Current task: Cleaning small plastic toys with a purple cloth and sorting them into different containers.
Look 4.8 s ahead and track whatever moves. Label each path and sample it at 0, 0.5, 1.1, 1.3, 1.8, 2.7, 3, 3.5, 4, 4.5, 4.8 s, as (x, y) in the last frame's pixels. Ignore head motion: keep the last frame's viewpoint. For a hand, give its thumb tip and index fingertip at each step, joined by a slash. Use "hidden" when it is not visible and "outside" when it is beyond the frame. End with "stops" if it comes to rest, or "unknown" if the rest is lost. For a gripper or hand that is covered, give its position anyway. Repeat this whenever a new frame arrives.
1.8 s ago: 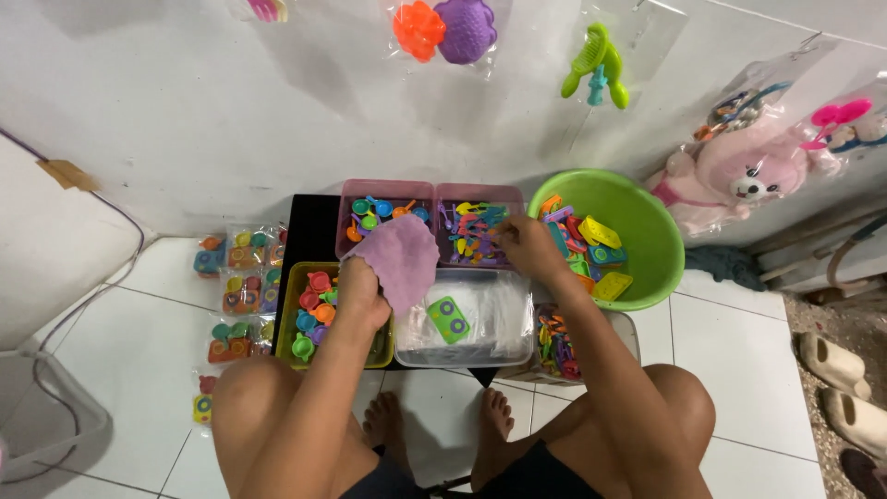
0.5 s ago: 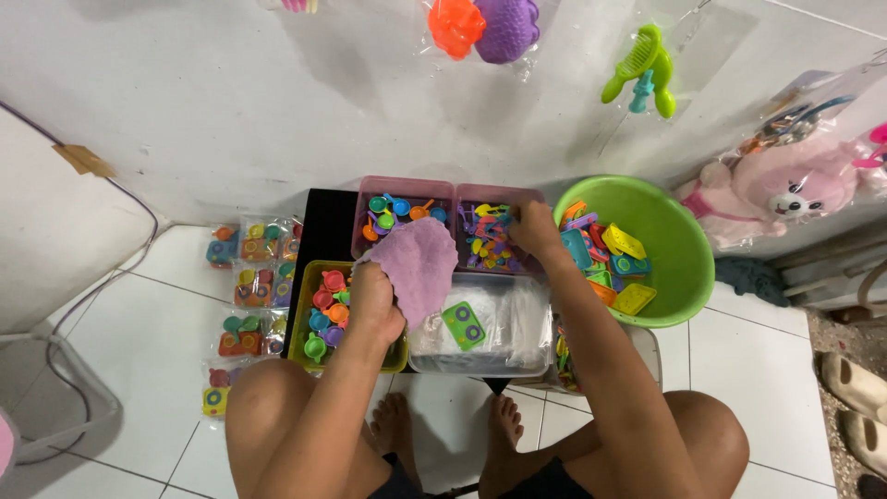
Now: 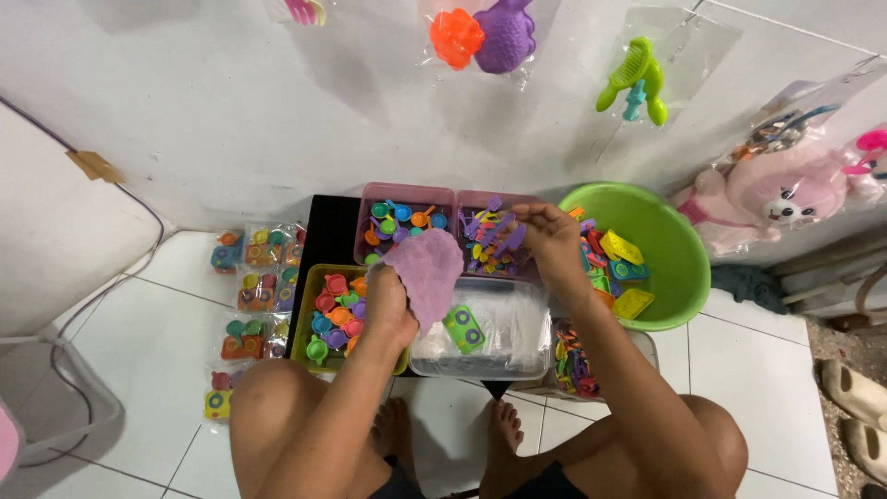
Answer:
purple cloth: (428, 272) (443, 282) (472, 293) (476, 294) (483, 299) (476, 293) (465, 280) (473, 298) stops
purple toy utensil set: (511, 234) (474, 258) (493, 321) (499, 317) (506, 317) (500, 304) (511, 282) stops
left hand: (409, 244)/(421, 243) (447, 266)/(443, 260) (486, 298)/(480, 297) (482, 302)/(480, 303) (472, 318)/(475, 315) (478, 305)/(478, 306) (444, 266)/(459, 256) (481, 296)/(477, 290) (481, 294)/(483, 297) (486, 301)/(487, 300) (482, 295)/(476, 305)
right hand: (510, 222)/(516, 208) (472, 285)/(461, 287) (499, 297)/(503, 294) (509, 287)/(511, 288) (511, 288)/(512, 287) (500, 297)/(506, 286) (526, 278)/(531, 271) (500, 297)/(501, 286) (517, 287)/(519, 276) (510, 292)/(514, 281) (508, 291)/(514, 281)

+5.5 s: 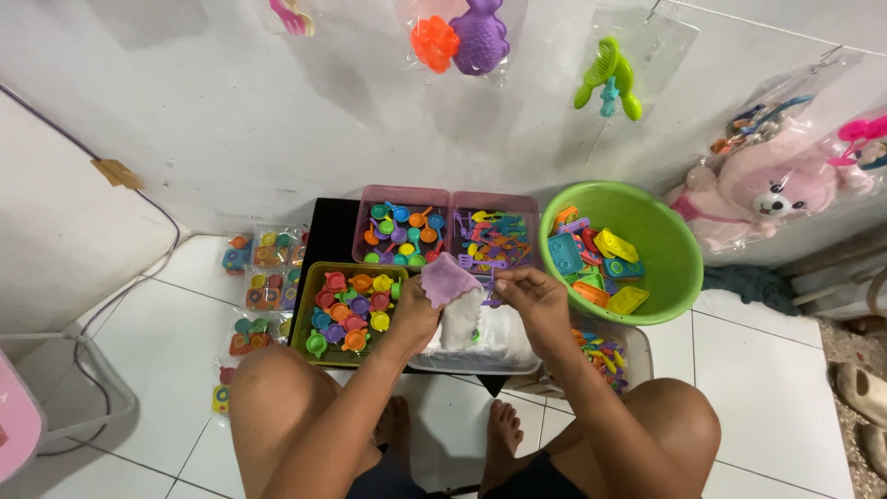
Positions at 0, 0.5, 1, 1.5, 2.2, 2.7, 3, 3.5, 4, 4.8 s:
purple cloth: (449, 286) (452, 286) (456, 288) (446, 283) (448, 261) (454, 285) (459, 296) (480, 309) (452, 285) (469, 272)
purple toy utensil set: (485, 276) (484, 276) (482, 276) (480, 276) (487, 274) (478, 283) (476, 285) (465, 291) (478, 271) (490, 261)
left hand: (461, 287)/(458, 285) (469, 293)/(462, 289) (462, 301)/(451, 301) (457, 276)/(455, 269) (404, 261)/(412, 284) (425, 262)/(448, 265) (432, 269)/(456, 268) (452, 281)/(470, 282) (484, 291)/(470, 283) (428, 274)/(449, 270)
right hand: (496, 285)/(499, 273) (489, 291)/(496, 282) (492, 289)/(497, 281) (490, 290)/(495, 279) (508, 280)/(510, 271) (493, 302)/(492, 265) (492, 306)/(497, 280) (486, 313)/(486, 291) (488, 291)/(491, 275) (503, 280)/(512, 268)

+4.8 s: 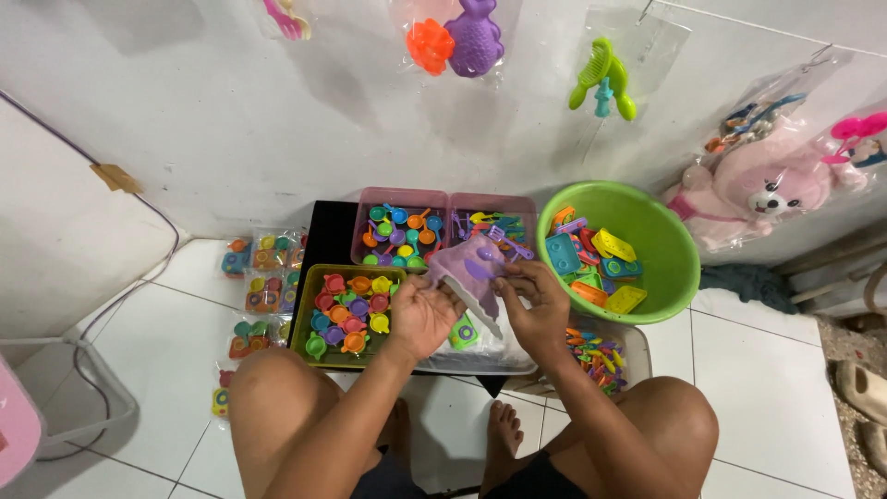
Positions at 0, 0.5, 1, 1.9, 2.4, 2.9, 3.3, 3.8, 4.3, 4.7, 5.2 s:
purple cloth: (464, 272) (445, 275) (440, 277) (457, 293) (464, 311) (466, 304) (462, 287) (458, 285) (448, 284) stops
purple toy utensil set: (485, 261) (481, 261) (480, 263) (470, 277) (476, 294) (489, 278) (492, 275) (490, 274) (486, 278) (482, 272) (487, 286)
left hand: (424, 275)/(445, 270) (473, 297)/(460, 281) (469, 285)/(459, 284) (445, 303)/(449, 296) (454, 290)/(465, 292) (432, 274)/(439, 292) (486, 302)/(476, 300) (482, 307)/(474, 285) (470, 300)/(470, 291) (472, 293)/(468, 286) (487, 293)/(475, 299)
right hand: (499, 280)/(507, 267) (491, 287)/(492, 271) (491, 294)/(485, 277) (466, 313)/(462, 282) (481, 300)/(484, 290) (497, 280)/(513, 265) (493, 280)/(509, 271) (494, 285)/(509, 259) (490, 288)/(503, 264) (491, 293)/(500, 268) (493, 283)/(493, 269)

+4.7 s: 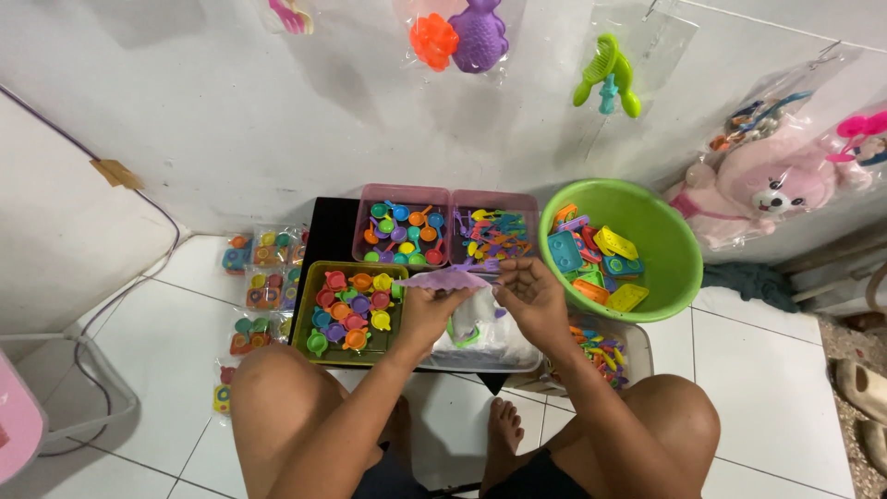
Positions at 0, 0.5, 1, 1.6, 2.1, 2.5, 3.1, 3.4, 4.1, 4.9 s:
purple cloth: (446, 281) (452, 285) (466, 280) (465, 282) (457, 272) (455, 271) (397, 267) (383, 262) (398, 258) (326, 230)
purple toy utensil set: (484, 270) (489, 285) (505, 299) (504, 302) (501, 301) (502, 293) (480, 304) (470, 323) stops
left hand: (474, 291)/(470, 285) (489, 292)/(477, 297) (485, 285)/(477, 301) (477, 289)/(467, 309) (476, 281)/(467, 291) (482, 283)/(469, 289) (358, 252)/(370, 250) (356, 252)/(349, 278) (365, 258)/(371, 245) (271, 211)/(291, 212)
right hand: (493, 292)/(502, 266) (495, 281)/(495, 267) (494, 291)/(500, 286) (497, 289)/(498, 287) (499, 279)/(499, 281) (495, 277)/(497, 281) (479, 292)/(483, 286) (464, 308)/(462, 306) (435, 287)/(449, 270) (425, 236)/(419, 238)

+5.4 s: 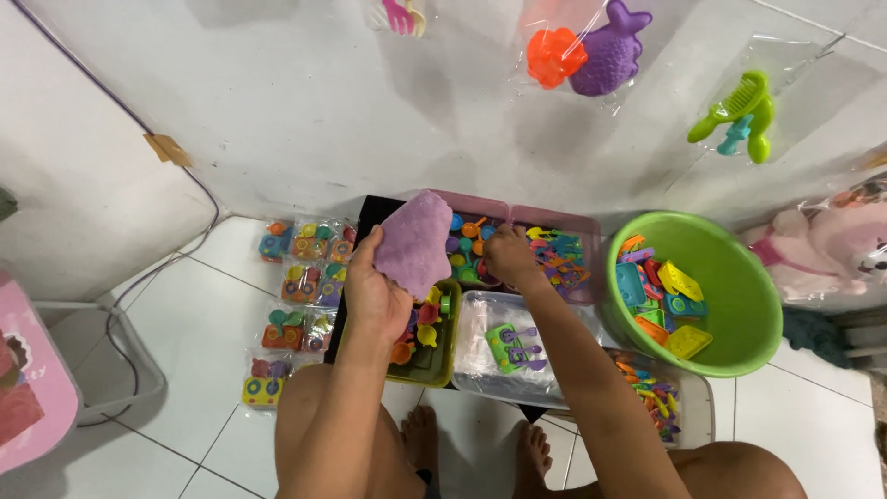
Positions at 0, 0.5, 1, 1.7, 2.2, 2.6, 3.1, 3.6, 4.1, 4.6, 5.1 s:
purple cloth: (414, 244) (444, 256) (538, 316) (549, 318) (548, 339) (532, 297) (547, 325) (556, 319) (535, 305) (540, 311) (533, 323)
red toy pan: (485, 268) (520, 246) (541, 304) (553, 325) (555, 318) hidden hidden hidden (548, 313) (539, 307) (549, 329)
left hand: (377, 225)/(389, 225) (403, 233)/(422, 233) (524, 328)/(500, 335) (545, 336)/(542, 331) (550, 325)/(538, 350) (531, 328)/(534, 308) (545, 342)/(549, 329) (538, 332)/(554, 317) (536, 308)/(538, 315) (545, 316)/(538, 328) (534, 335)/(525, 355)
right hand: (488, 261)/(490, 259) (522, 250)/(525, 251) (557, 312)/(562, 307) (571, 322)/(569, 317) (570, 320)/(572, 315) (553, 340)/(552, 341) (567, 336)/(569, 333) (573, 330)/(576, 328) (564, 330)/(566, 334) (560, 334)/(561, 340) (574, 340)/(576, 340)

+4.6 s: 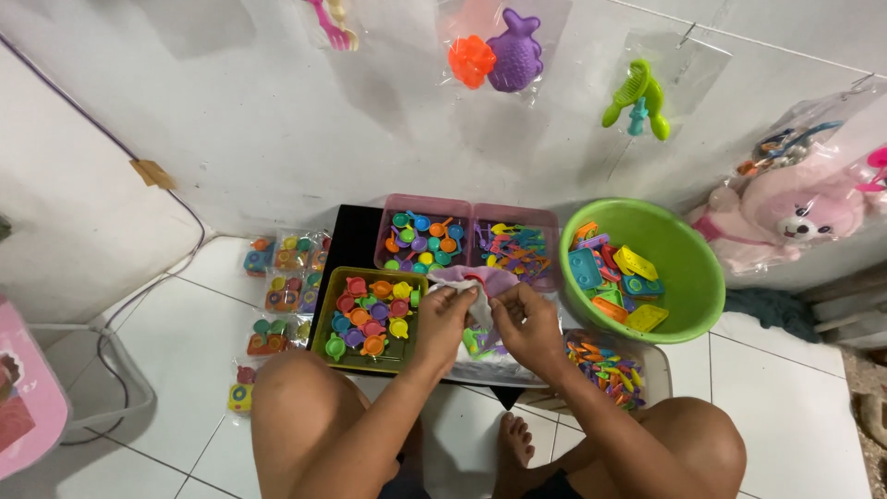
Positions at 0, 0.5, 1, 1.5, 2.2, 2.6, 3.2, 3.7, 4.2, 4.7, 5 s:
purple cloth: (474, 283) (468, 294) (482, 300) (478, 277) (457, 288) (472, 297) (470, 286) (479, 311) (471, 275) (445, 276) (448, 269)
red toy pan: (477, 281) (482, 298) (500, 316) (496, 295) (496, 295) (491, 300) (483, 306) (484, 302) (485, 299) (466, 275) (470, 279)
left hand: (479, 286)/(473, 298) (469, 304)/(462, 324) (487, 312)/(475, 330) (478, 292)/(474, 322) (482, 289)/(467, 298) (495, 310)/(475, 328) (480, 306)/(473, 317) (477, 305)/(462, 328) (473, 294)/(470, 307) (452, 281)/(453, 278) (462, 290)/(461, 281)
right hand: (495, 303)/(496, 308) (502, 304)/(504, 303) (498, 295)/(500, 292) (501, 294)/(497, 288) (505, 301)/(503, 286) (496, 302)/(491, 294) (487, 309)/(481, 296) (491, 303)/(491, 290) (490, 303)/(490, 296) (476, 320)/(475, 295) (493, 312)/(486, 295)

